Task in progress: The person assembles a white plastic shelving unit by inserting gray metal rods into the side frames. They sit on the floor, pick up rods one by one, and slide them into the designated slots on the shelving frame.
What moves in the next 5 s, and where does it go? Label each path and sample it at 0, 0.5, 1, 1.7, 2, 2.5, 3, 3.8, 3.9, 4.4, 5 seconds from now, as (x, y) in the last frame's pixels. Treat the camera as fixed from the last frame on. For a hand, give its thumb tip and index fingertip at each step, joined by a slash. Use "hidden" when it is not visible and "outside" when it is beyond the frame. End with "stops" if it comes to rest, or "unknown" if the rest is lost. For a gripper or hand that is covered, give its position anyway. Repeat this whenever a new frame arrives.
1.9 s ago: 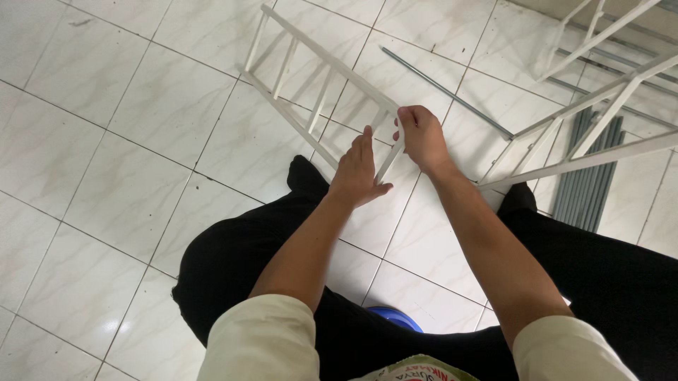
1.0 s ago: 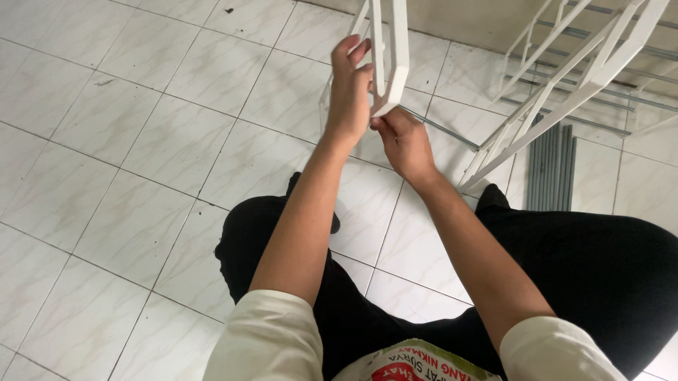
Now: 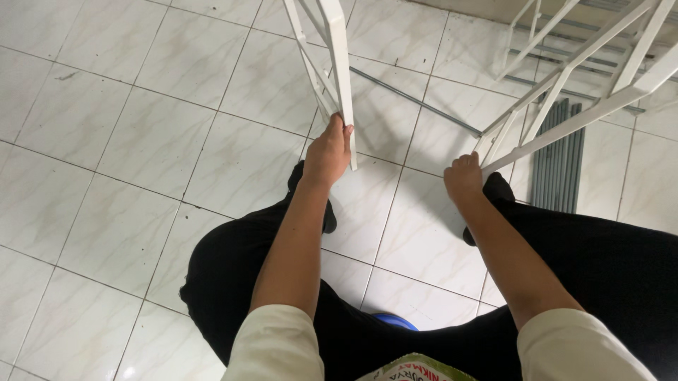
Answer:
white plastic side frame: (331, 64) (317, 59) (314, 55) (299, 56) (303, 72) (376, 67) (412, 41) (287, 57) (290, 55) (305, 64) (325, 65)
white plastic side frame: (599, 90) (614, 113) (624, 157) (460, 144) (480, 149) (489, 145) (539, 183) (581, 130) (585, 126) (644, 170) (648, 192)
gray metal rod: (415, 101) (427, 64) (423, 43) (373, 3) outside outside outside (433, 29) (438, 27) (478, 32) (534, 21)
left hand: (350, 126)/(344, 121) (341, 121)/(337, 115) (349, 112)/(345, 102) (358, 97)/(348, 80) (379, 96)/(352, 78) (449, 118)/(423, 85) (472, 112)/(450, 83) (369, 40)/(329, 26) (370, 25)/(326, 13) (406, 9)/(368, 8) (391, 32)/(376, 49)
right hand: (454, 180)/(454, 170) (468, 174)/(472, 174) (447, 138)/(449, 126) (495, 89)/(513, 61) (549, 77)/(574, 43) (559, 66)/(587, 34) (468, 87)/(472, 79) (660, 58)/(637, 56) (669, 61)/(638, 59) (530, 66)/(584, 15) (527, 29)/(544, 12)

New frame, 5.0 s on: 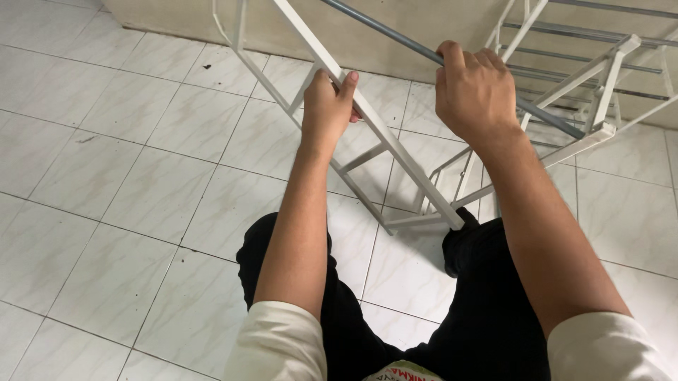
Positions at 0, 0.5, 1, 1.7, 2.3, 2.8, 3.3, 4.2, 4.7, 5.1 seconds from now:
white plastic side frame: (309, 95) (308, 89) (327, 96) (348, 125) (360, 136) (371, 132) (367, 124) (308, 116) (325, 121) (339, 123)
white plastic side frame: (519, 148) (519, 134) (524, 119) (547, 130) (542, 140) (526, 122) (539, 127) (551, 142) (559, 134) (558, 142)
gray metal rod: (440, 59) (410, 83) (445, 90) (464, 48) (463, 52) (425, 49) (443, 56) (478, 63) (482, 68) (475, 70)
left hand: (353, 72)/(345, 85) (320, 36)/(320, 57) (382, 101)/(380, 70) (388, 93)/(412, 59) (328, 94)/(326, 79) (352, 90)/(333, 66) (440, 116)/(411, 72) (311, 86)/(292, 48) (316, 77)/(303, 58) (333, 78)/(322, 64)
right hand: (440, 67)/(449, 57) (378, 111)/(415, 81) (389, 95)/(415, 72) (440, 78)/(463, 39) (436, 67)/(436, 55) (414, 80)/(430, 75) (421, 66)/(428, 69) (486, 68)/(491, 62) (488, 75)/(491, 70) (453, 71)/(470, 71)

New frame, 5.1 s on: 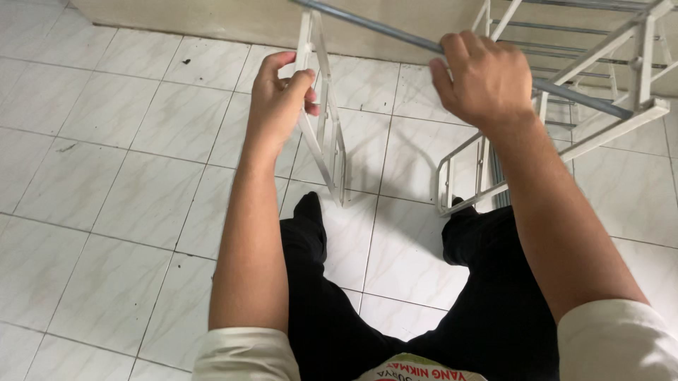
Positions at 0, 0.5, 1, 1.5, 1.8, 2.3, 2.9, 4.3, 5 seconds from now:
white plastic side frame: (322, 119) (310, 120) (308, 121) (315, 112) (314, 120) (314, 121) (312, 126) (312, 125) (285, 117)
white plastic side frame: (551, 127) (556, 127) (557, 121) (557, 121) (558, 123) (555, 121) (550, 124) (541, 124) (524, 107)
gray metal rod: (461, 54) (484, 62) (479, 76) (476, 83) (476, 85) (474, 88) (470, 93) (466, 104) (427, 85)
left hand: (312, 71)/(301, 56) (306, 83)/(295, 57) (297, 70)/(282, 36) (297, 72)/(286, 41) (300, 76)/(286, 44) (304, 85)/(289, 58) (303, 92)/(288, 65) (302, 86)/(297, 79) (250, 56)/(266, 49)
right hand: (438, 56)/(456, 56) (453, 76)/(471, 57) (438, 81)/(461, 79) (434, 88)/(457, 84) (436, 89)/(454, 86) (427, 89)/(447, 90) (415, 104)/(446, 98) (411, 113)/(434, 102) (641, 46)/(596, 59)

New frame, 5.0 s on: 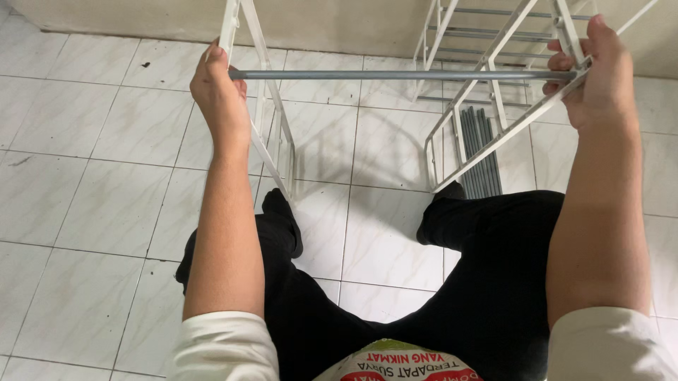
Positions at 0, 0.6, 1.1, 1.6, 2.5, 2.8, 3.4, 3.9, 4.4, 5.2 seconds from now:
white plastic side frame: (262, 114) (262, 108) (270, 103) (274, 102) (282, 87) stops
white plastic side frame: (498, 93) (496, 102) (508, 109) (522, 113) (513, 94) stops
gray metal rod: (403, 75) (394, 74) (415, 83) (416, 99) (407, 69) stops
gray metal rod: hidden hidden hidden hidden hidden hidden (520, 150) (524, 145) (597, 138) (625, 235)
left hand: (217, 51)/(234, 43) (213, 49)/(207, 37) (304, 95)/(259, 43) (482, 182)/(482, 168) (460, 200)/(455, 189) (470, 208)/(465, 200) (472, 201)/(468, 197) (472, 201)/(468, 197) (511, 202)/(505, 197) (514, 194)/(498, 205)
right hand: (604, 28)/(564, 42) (623, 51)/(545, 57) (627, 70)/(575, 59) (592, 87)/(641, 49) (564, 190)/(580, 175) (518, 213)/(527, 218) (510, 239)/(514, 238) (510, 229)/(508, 228) (504, 212)/(500, 208) (525, 221)/(532, 204)

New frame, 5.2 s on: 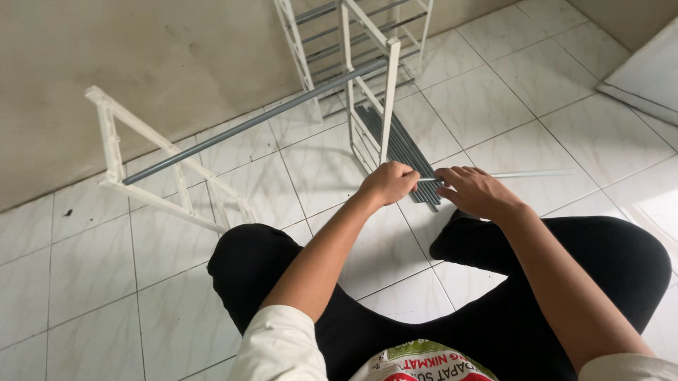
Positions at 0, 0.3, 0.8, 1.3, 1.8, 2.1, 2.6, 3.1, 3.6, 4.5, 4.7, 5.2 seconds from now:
white plastic side frame: (178, 178) (178, 178) (164, 203) (163, 205) (164, 209) (168, 201) stops
gray metal rod: (493, 176) (499, 124) (318, 38) (289, 61) (267, 95) (250, 95) (249, 99) (255, 109) (251, 95) (245, 94) (254, 105) (252, 99)
left hand: (414, 177)/(410, 191) (345, 143)/(331, 137) (85, 194)/(91, 166) (81, 171)/(88, 173) (71, 171)/(117, 186) (85, 164)/(130, 185) (81, 164)/(129, 186) (82, 161)/(128, 184) (87, 160)/(131, 182) (88, 167)/(131, 189) stops
right hand: (437, 193)/(436, 175) (434, 130)/(443, 122) (230, 62)/(248, 59) (187, 94)/(222, 88) (178, 139)/(196, 118) (162, 150)/(176, 130) (172, 152)/(184, 134) (172, 160)/(177, 141) (164, 152)/(175, 137) (161, 157)/(181, 145) (153, 161)/(180, 155) (146, 163)/(168, 155)

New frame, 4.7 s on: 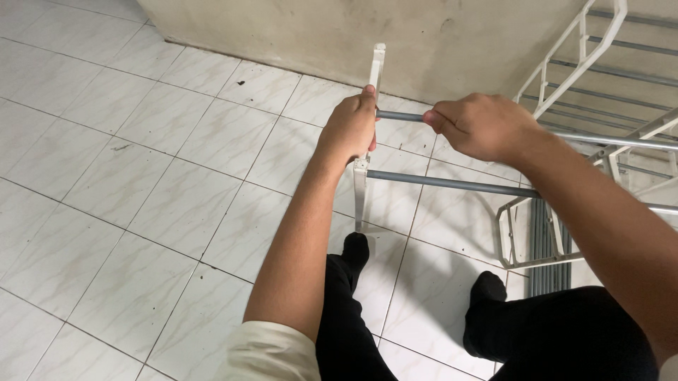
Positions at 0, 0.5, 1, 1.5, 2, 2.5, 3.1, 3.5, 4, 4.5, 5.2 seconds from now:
gray metal rod: (553, 134) (558, 128) (554, 112) (554, 123) (549, 131) (548, 123) (557, 129) (557, 135) (564, 143) (565, 137) (561, 137)
left hand: (371, 83)/(377, 123) (375, 85)/(379, 125) (371, 81)/(378, 120) (374, 83)/(381, 121) (377, 85)/(383, 122) (377, 83)/(384, 120) (381, 82)/(393, 114) (381, 82)/(392, 116) (380, 85)/(390, 117) (377, 83)/(385, 118) (374, 83)/(380, 121)
right hand: (425, 119)/(438, 126) (418, 117)/(430, 119) (411, 119)/(435, 112) (412, 121)/(424, 115) (412, 120)/(414, 127) (409, 120)/(418, 115) (410, 123)/(423, 116) (408, 123)/(419, 108) (405, 116)/(409, 122) (396, 111)/(402, 122) (394, 120)/(396, 117)

